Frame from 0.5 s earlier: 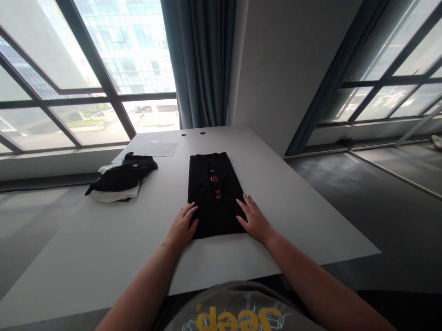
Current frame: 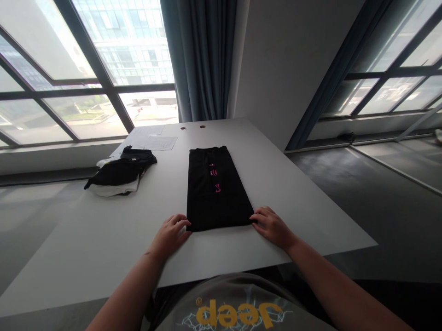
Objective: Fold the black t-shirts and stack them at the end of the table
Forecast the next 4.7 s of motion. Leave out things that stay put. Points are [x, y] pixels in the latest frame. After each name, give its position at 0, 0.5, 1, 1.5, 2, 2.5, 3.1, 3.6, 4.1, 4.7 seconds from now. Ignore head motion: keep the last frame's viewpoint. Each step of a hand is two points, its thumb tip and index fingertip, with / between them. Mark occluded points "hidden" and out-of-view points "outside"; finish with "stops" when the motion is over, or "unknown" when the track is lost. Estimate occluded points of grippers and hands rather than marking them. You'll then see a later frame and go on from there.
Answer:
black t-shirt with pink lettering: [216, 187] [217, 191] [216, 191] [217, 191] [217, 191] [218, 195] [219, 201] [220, 199] stops
left hand: [188, 230]/[190, 226] [188, 236]/[189, 237] [223, 224]/[224, 209] [203, 213]/[200, 198] [197, 185]/[197, 178] [195, 165]/[194, 160] [195, 157]/[195, 153] [192, 155]/[191, 148] [191, 151]/[190, 149] [189, 168]/[188, 162]
right hand: [255, 222]/[250, 220] [259, 227]/[255, 228] [230, 232]/[228, 212] [247, 214]/[248, 196] [239, 192]/[236, 183] [233, 169]/[232, 161] [224, 156]/[224, 153] [229, 151]/[227, 148] [230, 151]/[229, 147] [236, 164]/[234, 165]

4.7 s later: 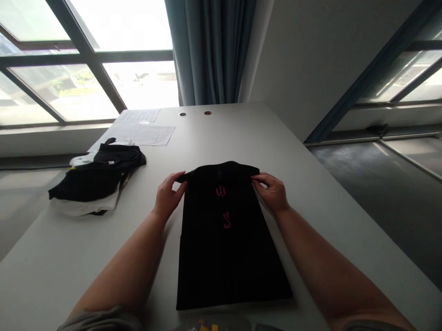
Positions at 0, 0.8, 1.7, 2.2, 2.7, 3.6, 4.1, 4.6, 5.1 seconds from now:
black t-shirt with pink lettering: [227, 230] [227, 237] [228, 237] [227, 234] [227, 234] [227, 241] stops
left hand: [185, 182]/[184, 173] [186, 212]/[191, 209] [220, 198]/[219, 181] [197, 195]/[188, 182] [181, 216]/[185, 200] [168, 260]/[185, 252] [178, 281]/[190, 258] [177, 296]/[197, 288] [186, 285]/[197, 277]
right hand: [254, 180]/[251, 179] [254, 207]/[249, 203] [227, 186]/[228, 174] [232, 183]/[235, 171] [255, 206]/[252, 189] [276, 241]/[265, 239] [273, 282]/[262, 256] [289, 278]/[267, 275] [267, 287]/[245, 286]

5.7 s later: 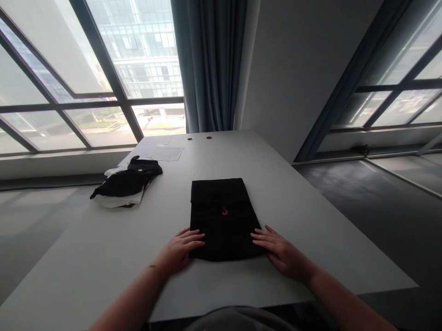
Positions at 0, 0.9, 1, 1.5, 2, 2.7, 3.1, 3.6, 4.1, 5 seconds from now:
black t-shirt with pink lettering: [224, 219] [223, 213] [223, 210] stops
left hand: [188, 256]/[206, 246] [194, 197]/[194, 199] [194, 192]/[194, 196] [195, 192]/[190, 191] [217, 197]/[219, 191] [181, 195]/[180, 188] [195, 195]/[195, 190] [190, 193]/[190, 195] [174, 187]/[182, 190] [172, 189]/[177, 189]
right hand: [269, 253]/[251, 243] [251, 193]/[248, 190] [246, 189]/[245, 188] [245, 191]/[248, 189] [226, 197]/[227, 190] [239, 199]/[240, 189] stops

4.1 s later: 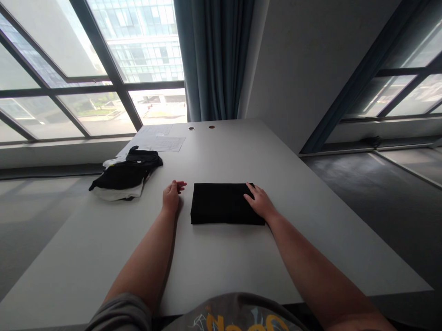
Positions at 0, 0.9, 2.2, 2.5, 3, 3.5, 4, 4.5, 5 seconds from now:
left hand: [175, 180]/[183, 183] [173, 182]/[178, 181] [146, 191]/[146, 186] [182, 201]/[185, 197] [194, 223]/[196, 210] [193, 211]/[195, 211] [225, 197]/[223, 185] [210, 191]/[206, 182] [200, 190]/[203, 183]
right hand: [246, 194]/[247, 183] [246, 194]/[247, 183] [246, 194]/[246, 183] [252, 198]/[254, 188] [265, 223]/[259, 209] [270, 218]/[261, 217] [229, 198]/[232, 186] [236, 194]/[243, 183] [245, 194]/[249, 183]

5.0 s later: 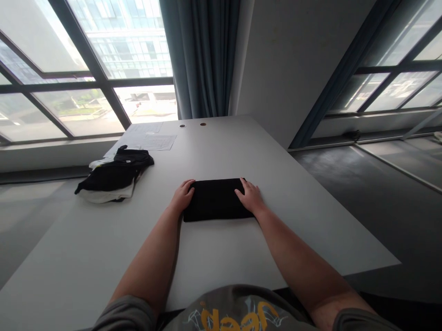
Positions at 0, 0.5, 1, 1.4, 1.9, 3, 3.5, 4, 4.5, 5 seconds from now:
black t-shirt with pink lettering: [218, 200] [218, 199] [219, 199] [219, 199] [219, 195] [247, 154] [257, 140] stops
left hand: [193, 188]/[196, 181] [194, 188]/[196, 181] [191, 188]/[192, 181] [189, 188]/[190, 181] [186, 190]/[188, 184] [188, 192]/[189, 187] [188, 192]/[189, 187] [188, 192]/[190, 188] [189, 193]/[190, 188] [161, 178]/[162, 169]
right hand: [237, 190]/[241, 179] [238, 189]/[240, 178] [247, 185]/[245, 177] [246, 188]/[241, 178] [239, 182]/[235, 175] unknown

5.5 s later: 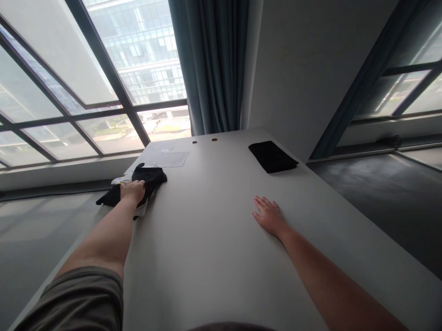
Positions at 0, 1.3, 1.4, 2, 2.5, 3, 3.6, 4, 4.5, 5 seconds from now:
black t-shirt with white and yellow print: [124, 194] [180, 208] [179, 208] [183, 222] [187, 217] [185, 218] [186, 217] [188, 217] [188, 216] [209, 226]
left hand: [148, 184]/[143, 185] [204, 212]/[200, 204] [203, 210]/[200, 204] [207, 216]/[203, 210] [197, 212]/[193, 205] [186, 208]/[186, 200] [196, 209]/[197, 206] [196, 208]/[189, 200] [196, 210]/[193, 203] [224, 227]/[225, 219]
right hand: [255, 212]/[253, 200] [230, 217]/[226, 201] [224, 214]/[222, 198] [233, 210]/[229, 208] [238, 206]/[237, 205] [237, 206]/[234, 203] [234, 202]/[230, 201] [241, 201]/[243, 194] [240, 204]/[239, 203] [230, 201]/[228, 206]

